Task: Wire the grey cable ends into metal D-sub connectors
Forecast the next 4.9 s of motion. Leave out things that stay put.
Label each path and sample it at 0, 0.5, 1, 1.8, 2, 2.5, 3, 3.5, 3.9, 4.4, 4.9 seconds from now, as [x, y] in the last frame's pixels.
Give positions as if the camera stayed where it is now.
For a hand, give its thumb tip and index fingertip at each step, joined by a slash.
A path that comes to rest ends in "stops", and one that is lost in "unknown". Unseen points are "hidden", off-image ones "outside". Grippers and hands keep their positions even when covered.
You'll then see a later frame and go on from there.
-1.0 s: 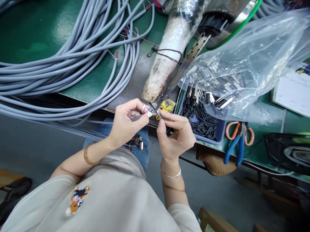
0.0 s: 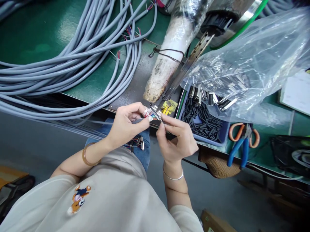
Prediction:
grey cable with metal D-sub connector: [153, 115] [153, 113] [154, 111] [153, 113] [152, 112] [153, 110] [153, 116] [152, 121] [151, 115] [151, 110] [152, 113]
left hand: [154, 120]/[147, 120] [154, 118]/[148, 117] [154, 115]/[149, 116] [153, 119]/[148, 117] [152, 117]/[149, 117] [151, 115]/[148, 117] [157, 127]/[149, 123] [156, 131]/[146, 125] [154, 123]/[147, 119] [152, 116]/[148, 115] [152, 120]/[149, 120]
right hand: [158, 124]/[160, 128] [159, 121]/[160, 124] [158, 119]/[159, 121] [157, 121]/[158, 124] [157, 120]/[158, 123] [156, 118]/[158, 119] [165, 123]/[165, 126] [158, 128]/[159, 129] [157, 123]/[158, 126] [156, 118]/[157, 120] [157, 122]/[159, 124]

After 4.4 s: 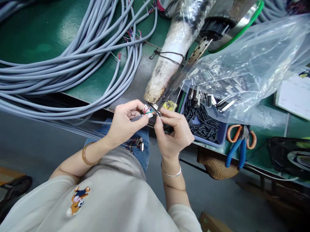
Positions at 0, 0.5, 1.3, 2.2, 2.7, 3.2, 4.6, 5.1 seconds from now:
grey cable with metal D-sub connector: [151, 111] [152, 113] [154, 126] [160, 136] [144, 122] [148, 127] [149, 122] [151, 112]
left hand: [152, 117]/[148, 115] [152, 120]/[149, 120] [149, 131]/[151, 138] [151, 141]/[154, 146] [140, 134]/[144, 124] [141, 137]/[138, 134] [152, 132]/[143, 129] [151, 117]/[144, 117]
right hand: [156, 118]/[157, 120] [157, 122]/[158, 124] [156, 131]/[156, 136] [162, 129]/[166, 135] [193, 135]/[203, 132] unknown

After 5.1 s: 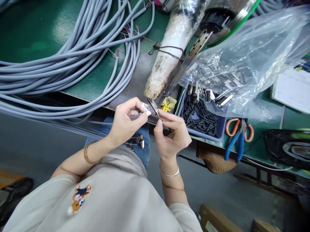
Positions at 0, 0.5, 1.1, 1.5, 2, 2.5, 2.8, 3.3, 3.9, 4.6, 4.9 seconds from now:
grey cable with metal D-sub connector: [152, 109] [154, 108] [154, 108] [154, 110] [154, 108] [155, 106] [154, 108] [160, 113] [155, 129] [161, 141] [157, 167]
left hand: [151, 114]/[145, 114] [152, 110]/[148, 112] [153, 113]/[147, 113] [157, 118]/[147, 115] [154, 113]/[149, 113] [153, 110]/[149, 111] [152, 113]/[149, 113] [152, 124]/[152, 117] [142, 135]/[147, 135] [147, 143]/[151, 141] [148, 160]/[146, 159]
right hand: [156, 121]/[158, 125] [159, 118]/[162, 122] [158, 120]/[160, 125] [160, 119]/[161, 123] [158, 118]/[160, 122] [157, 116]/[159, 118] [156, 118]/[159, 121] [162, 121]/[164, 124] unknown

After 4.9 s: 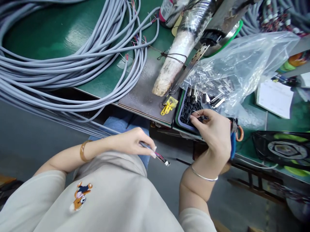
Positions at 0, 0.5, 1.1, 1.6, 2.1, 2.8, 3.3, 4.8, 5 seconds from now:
grey cable with metal D-sub connector: [162, 159] [160, 117] [161, 114] [160, 116] [158, 113] [158, 112] [159, 120] [162, 103] [162, 103]
black heat-shrink sleeve: [200, 118] [203, 116] [164, 122] [160, 126] [156, 124] [154, 123] [157, 130] hidden hidden
left hand: [154, 152]/[152, 152] [154, 122]/[149, 124] [155, 120]/[152, 123] [153, 125]/[155, 126] [153, 124]/[151, 124] [153, 124]/[158, 122] [154, 128]/[156, 132] [158, 107]/[156, 109] [158, 106]/[156, 109]
right hand: [190, 117]/[191, 118] [201, 113]/[201, 117] [168, 125]/[167, 123] [160, 128]/[161, 124] [161, 126]/[158, 127] [159, 126]/[157, 128] [169, 123]/[171, 114] [167, 114]/[169, 116] [167, 113]/[170, 116]

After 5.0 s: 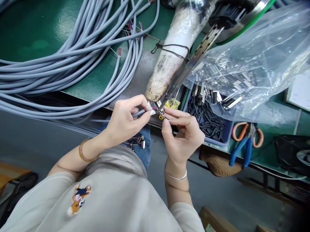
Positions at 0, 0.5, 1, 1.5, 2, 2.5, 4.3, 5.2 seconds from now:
grey cable with metal D-sub connector: [157, 108] [156, 110] [157, 108] [157, 107] [156, 108] [155, 108] [151, 134] [139, 146]
thin solder wire: hidden hidden hidden hidden hidden hidden [168, 110] [207, 135]
left hand: [152, 112]/[149, 115] [152, 113]/[148, 117] [152, 112]/[149, 117] [152, 112]/[149, 117] [152, 113]/[148, 117] [151, 113]/[148, 117] [148, 133]/[146, 137] [87, 126]/[87, 120]
right hand: [163, 120]/[165, 123] [161, 120]/[163, 123] [161, 117]/[162, 120] [160, 115]/[160, 118] [159, 116]/[161, 120] [158, 116]/[160, 122] [158, 127]/[158, 131] [199, 185]/[188, 170]

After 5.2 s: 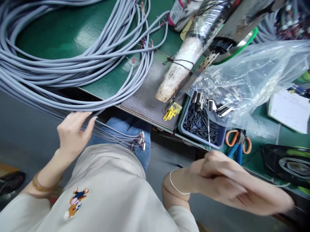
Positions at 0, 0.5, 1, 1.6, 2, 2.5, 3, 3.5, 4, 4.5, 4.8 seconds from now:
thin solder wire: [209, 131] [206, 126] [212, 120] [194, 115] [175, 116] [187, 112] [210, 126] [183, 106] stops
grey cable with bare coloured wires: hidden [127, 133] [127, 133] [137, 138] [143, 141] [154, 129] [162, 125] stops
right hand: [202, 172]/[192, 161] [194, 148]/[197, 142] [213, 143]/[204, 133] [180, 131]/[174, 132] [137, 140]/[137, 140] [185, 132]/[175, 131] [238, 154]/[219, 142] [162, 127]/[161, 127] [162, 127]/[161, 128] [166, 126]/[164, 129] [167, 126]/[167, 125]

